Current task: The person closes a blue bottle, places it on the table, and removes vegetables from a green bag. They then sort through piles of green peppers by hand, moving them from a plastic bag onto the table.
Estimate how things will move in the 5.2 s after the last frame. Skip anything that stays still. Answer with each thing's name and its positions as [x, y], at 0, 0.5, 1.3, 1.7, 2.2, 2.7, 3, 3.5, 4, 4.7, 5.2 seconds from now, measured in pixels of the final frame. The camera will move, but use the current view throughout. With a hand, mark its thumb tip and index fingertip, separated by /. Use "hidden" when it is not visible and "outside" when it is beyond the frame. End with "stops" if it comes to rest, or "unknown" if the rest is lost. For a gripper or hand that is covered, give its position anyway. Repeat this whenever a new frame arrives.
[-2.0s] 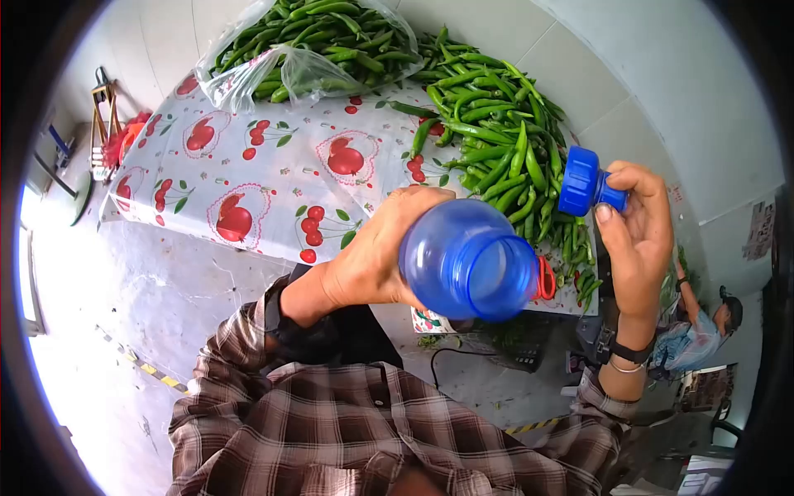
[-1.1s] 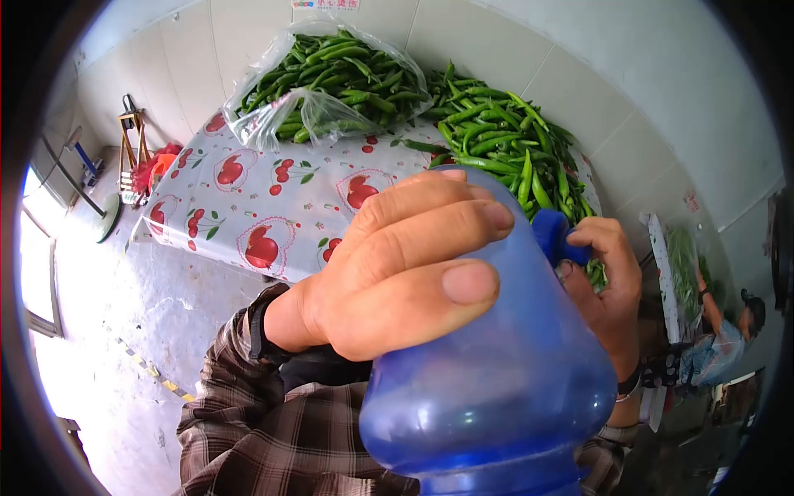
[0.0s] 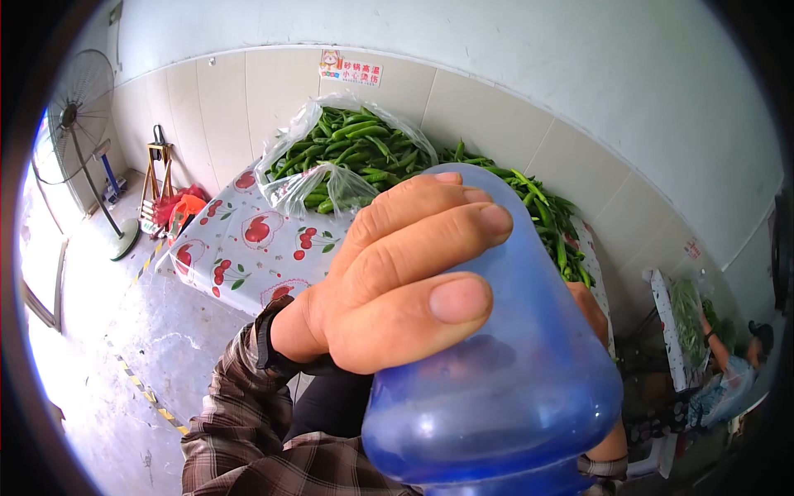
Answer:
translucent blue bottle: [496, 341] [501, 334] [511, 332] [511, 333] [510, 346] [467, 325] [456, 309] [451, 312] stops
blue bottle cap: hidden hidden hidden hidden hidden [554, 301] [534, 289] [480, 286] [470, 278] stops
left hand: [541, 276]/[474, 277] [490, 291]/[487, 278] [492, 285]/[498, 271] [499, 291]/[493, 270] [500, 299]/[494, 275] [454, 366]/[458, 286] [449, 342]/[444, 276] [452, 343]/[443, 282] [453, 336]/[446, 280] stops

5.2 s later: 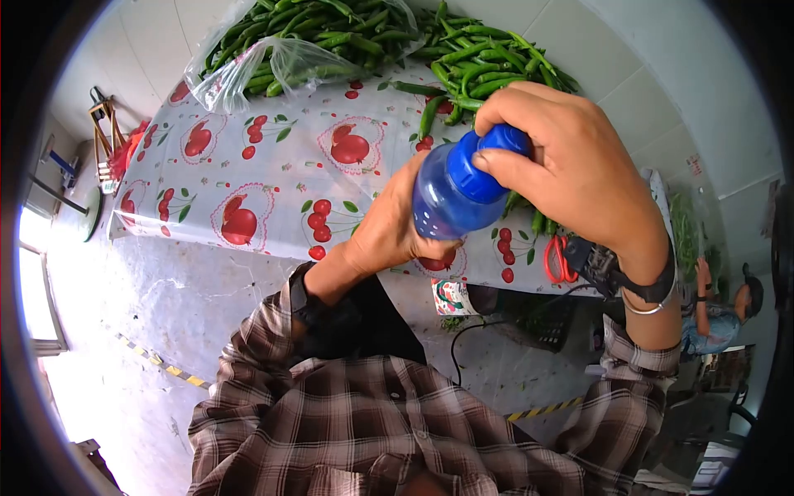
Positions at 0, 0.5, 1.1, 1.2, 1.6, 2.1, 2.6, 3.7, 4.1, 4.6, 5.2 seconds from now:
translucent blue bottle: [452, 198] [450, 193] [405, 190] [405, 191] [443, 179] [454, 189] stops
blue bottle cap: [486, 161] [484, 153] [419, 127] [416, 128] [476, 139] [497, 145] stops
green patterned bag: [459, 298] [459, 298] [464, 311] [465, 313] [467, 318] [482, 317] [448, 310] [442, 309] [438, 308] [440, 319] [440, 320]
dark brownish-green pepper: hidden hidden hidden hidden hidden hidden hidden [374, 308] [272, 152] [269, 133] [269, 133]
left hand: [459, 232]/[449, 159] [458, 239]/[438, 153] [412, 239]/[410, 193] [412, 239]/[413, 196] [460, 231]/[452, 177] [388, 283]/[383, 263] [429, 314]/[441, 302] [323, 300]/[325, 291] [228, 192]/[224, 163] [429, 316]/[441, 307] [447, 338]/[448, 329]
right hand: [502, 156]/[497, 126] [516, 325]/[509, 315] [453, 310]/[459, 296] [452, 305]/[456, 294] [492, 311]/[494, 311] [527, 331]/[522, 326] [511, 334]/[507, 323] [504, 332]/[498, 323] [496, 331]/[490, 322] [491, 340]/[484, 329] [470, 354]/[466, 344]

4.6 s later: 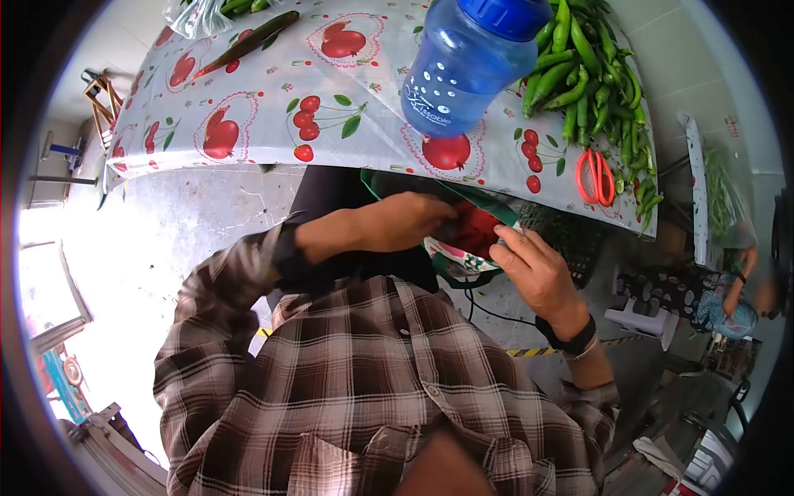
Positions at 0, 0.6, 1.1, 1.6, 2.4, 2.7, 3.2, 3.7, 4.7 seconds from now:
green patterned bag: [453, 233] [453, 234] [453, 236] [466, 239] [482, 232] [488, 233] [492, 237] [492, 231] [494, 216]
orange-red pepper: hidden hidden hidden hidden [213, 47] [225, 37] stops
left hand: [438, 228]/[453, 217] [460, 257]/[462, 247] [472, 263]/[475, 253] [462, 246]/[468, 236] [160, 74]/[167, 64] [191, 68]/[180, 52] [311, 96]/[315, 80] [305, 100]/[306, 88] [311, 100]/[319, 82]
right hand: [512, 261]/[503, 246] [485, 276]/[480, 262] [496, 285]/[489, 272] [520, 280]/[512, 270] [515, 246]/[518, 248] [521, 247]/[522, 251] [526, 220]/[526, 219] [495, 230]/[496, 225] [569, 188]/[577, 136]

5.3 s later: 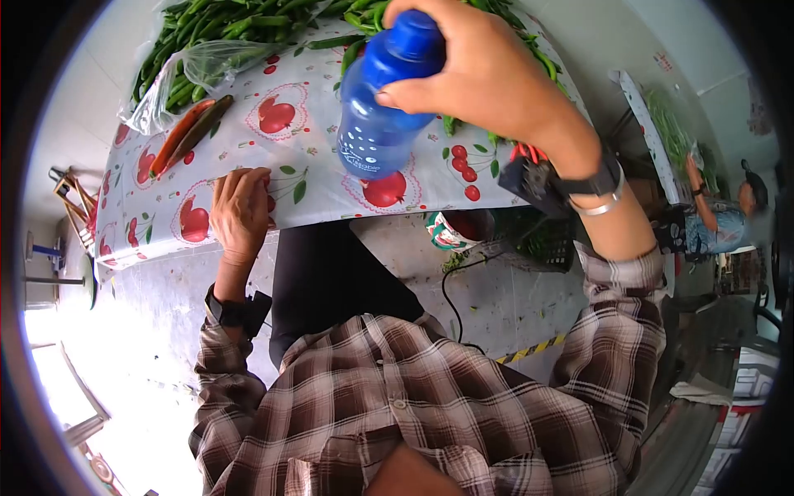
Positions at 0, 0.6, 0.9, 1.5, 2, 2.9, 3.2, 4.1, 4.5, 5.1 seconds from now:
translucent blue bottle: [382, 118] [496, 293] hidden hidden hidden hidden hidden hidden hidden hidden
blue bottle cap: [407, 52] [536, 269] hidden hidden hidden hidden hidden hidden hidden hidden
dark brownish-green pepper: [201, 129] [201, 129] [201, 129] [201, 129] [201, 129] [201, 129] [201, 129] [204, 121] [134, 167] hidden
orange-red pepper: [180, 135] [180, 135] [180, 135] [180, 135] [180, 135] [180, 135] [180, 135] [187, 119] [125, 174] hidden
left hand: [258, 183]/[265, 173] [364, 204]/[365, 156] [378, 214]/[383, 154] [380, 215]/[379, 154] [389, 212]/[378, 159] [378, 217]/[381, 153] [378, 222]/[376, 158] [188, 151]/[174, 134] [134, 199]/[124, 195] [138, 134]/[131, 125]
right hand: [401, 86]/[408, 29] [525, 280]/[544, 249] [496, 219]/[503, 204] [483, 201]/[488, 192] [486, 193]/[490, 186] [486, 227]/[487, 217] [459, 246]/[455, 243] [288, 86]/[298, 108] [294, 86]/[304, 103] [296, 93]/[296, 103]

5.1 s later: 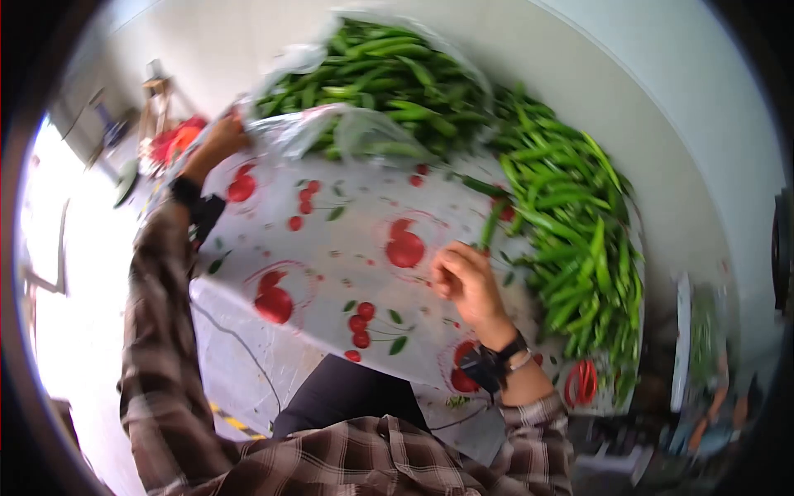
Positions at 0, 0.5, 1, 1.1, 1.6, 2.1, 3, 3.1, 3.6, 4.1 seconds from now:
pair of green peppers: [488, 206] [488, 206] [488, 206] [488, 206] [488, 206] [488, 206] [506, 218] [500, 223] [357, 91] hidden
left hand: [250, 137]/[247, 119] [251, 136]/[254, 123] [238, 126]/[237, 118] [240, 126]/[238, 118] [235, 130]/[232, 121] [335, 153]/[353, 128] [483, 233]/[493, 201] [474, 230]/[487, 211] [339, 111]/[350, 91] [366, 168]/[385, 140]
right hand: [448, 254]/[442, 263] [446, 255]/[439, 266] [449, 257]/[441, 270] [449, 258]/[443, 271] [448, 262]/[438, 270] [445, 256]/[436, 268] [536, 244]/[525, 261] [534, 245]/[524, 263] [522, 248]/[514, 263] [513, 249]/[507, 262]

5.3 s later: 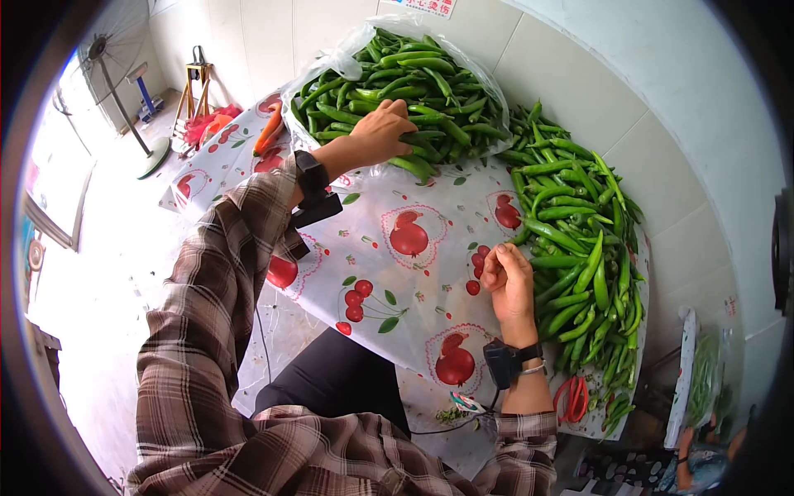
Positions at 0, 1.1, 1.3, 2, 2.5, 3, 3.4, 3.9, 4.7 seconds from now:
handful of green peppers: hidden [561, 250] [561, 250] [572, 253] [566, 247] [540, 210] [466, 105] [421, 118] [479, 151]
left hand: [408, 151]/[415, 132] [436, 177]/[454, 147] [498, 207]/[511, 189] [545, 272]/[555, 232] [538, 254]/[551, 231] [503, 214]/[510, 195] [434, 122]/[438, 96] [405, 139]/[413, 93] [478, 167]/[499, 140]

